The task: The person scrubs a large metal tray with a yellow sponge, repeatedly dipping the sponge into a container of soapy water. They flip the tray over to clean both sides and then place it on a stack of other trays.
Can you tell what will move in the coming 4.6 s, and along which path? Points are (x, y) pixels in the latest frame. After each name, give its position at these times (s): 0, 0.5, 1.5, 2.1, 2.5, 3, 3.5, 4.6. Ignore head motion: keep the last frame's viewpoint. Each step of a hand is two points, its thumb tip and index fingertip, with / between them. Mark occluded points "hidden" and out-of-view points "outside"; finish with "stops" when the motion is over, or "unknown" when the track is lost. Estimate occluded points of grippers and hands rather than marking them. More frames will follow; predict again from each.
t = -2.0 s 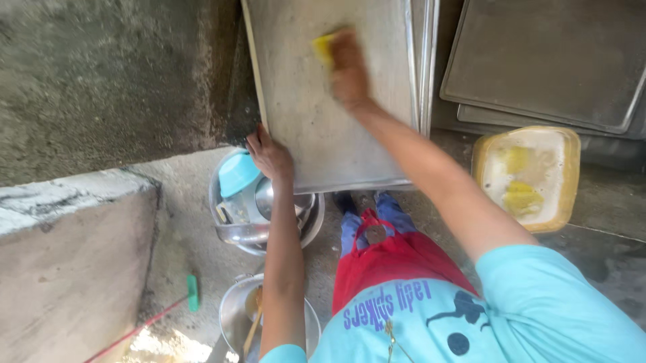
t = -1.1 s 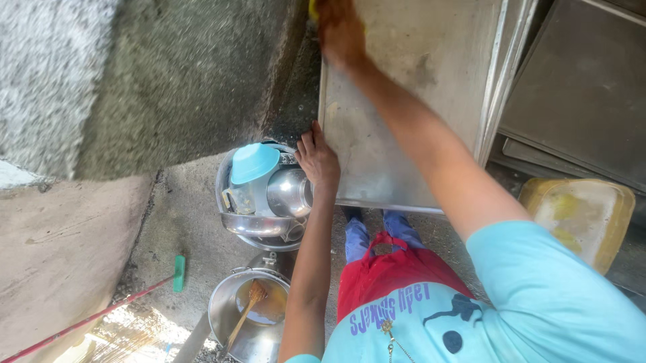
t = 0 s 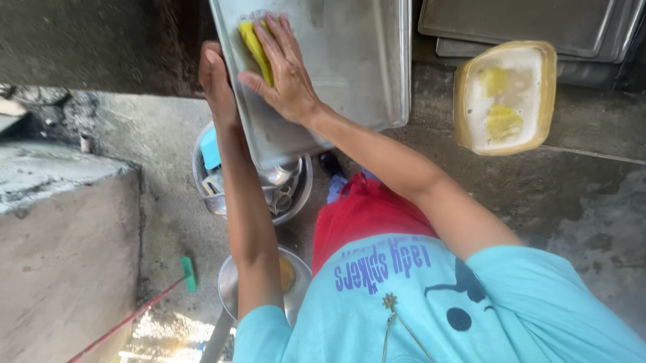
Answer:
large metal tray: (318, 66) (325, 41) (353, 48) (368, 64) (351, 65) (315, 47) outside outside
large metal tray: hidden hidden hidden hidden hidden hidden (403, 104) (315, 14)
yellow sponge: (256, 45) (383, 49) outside (322, 120) (319, 6) (423, 54) (528, 72) (528, 72)
yellow sponge: (503, 123) (503, 123) (503, 123) (503, 123) (503, 123) (503, 123) hidden (378, 64)
left hand: (225, 57)/(235, 52) (262, 85)/(246, 74) (271, 70)/(242, 61) (264, 27)/(264, 23) (252, 49)/(249, 26) (337, 140)/(340, 95) (310, 73)/(275, 46) (254, 65)/(243, 47)
right hand: (245, 77)/(262, 25) (360, 62)/(388, 32) (256, 6)/outside (331, 125)/(319, 114) (309, 33)/(305, 8) (440, 53)/(441, 34) (478, 147)/(489, 112) (374, 91)/(369, 51)

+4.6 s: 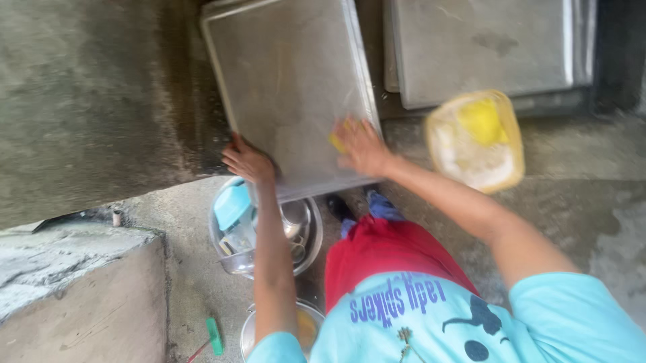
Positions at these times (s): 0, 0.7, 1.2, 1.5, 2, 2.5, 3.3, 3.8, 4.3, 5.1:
large metal tray: (293, 96) (297, 88) (305, 108) (314, 131) (310, 119) (349, 116) (322, 97) (318, 78) (312, 97) (319, 111)
yellow sponge: (343, 138) outside (324, 81) (270, 199) (375, 115) (408, 93) (281, 118) (285, 114) (248, 67) (362, 57)
left hand: (244, 145)/(233, 133) (248, 143)/(225, 135) (241, 138)/(234, 131) (246, 143)/(242, 140) (245, 140)/(242, 146) (296, 120)/(295, 110) (269, 139)/(252, 131) (270, 133)/(246, 127) (271, 135)/(246, 130) (253, 135)/(244, 114)
right hand: (347, 158)/(337, 126) outside (323, 96)/(322, 75) (261, 212)/(252, 198) (367, 116)/(367, 94) (396, 116)/(386, 77) (308, 109)/(303, 90) (306, 99)/(298, 89) (269, 115)/(257, 101) (390, 88)/(374, 63)

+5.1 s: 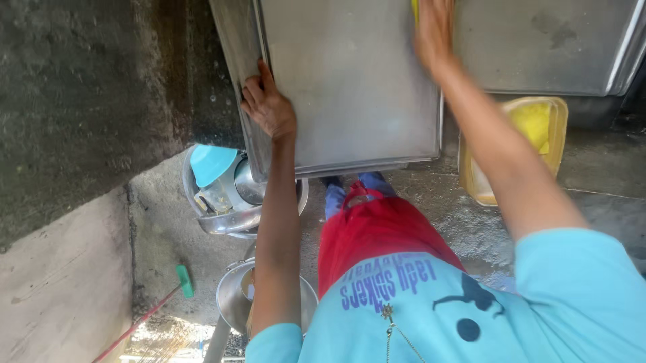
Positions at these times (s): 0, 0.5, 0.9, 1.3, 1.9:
large metal tray: (353, 71) (368, 64) (393, 62) outside (556, 38)
yellow sponge: (418, 10) (434, 63) (506, 111) (493, 114) (512, 123)
left hand: (266, 86)/(258, 59) (333, 114)/(322, 76) (351, 156)/(371, 142) (362, 30)/(314, 14) (413, 9)/outside
right hand: (433, 54)/(423, 19) (426, 80)/(436, 51) (496, 124)/(504, 93) (480, 127)/(493, 102) (510, 125)/(512, 108)

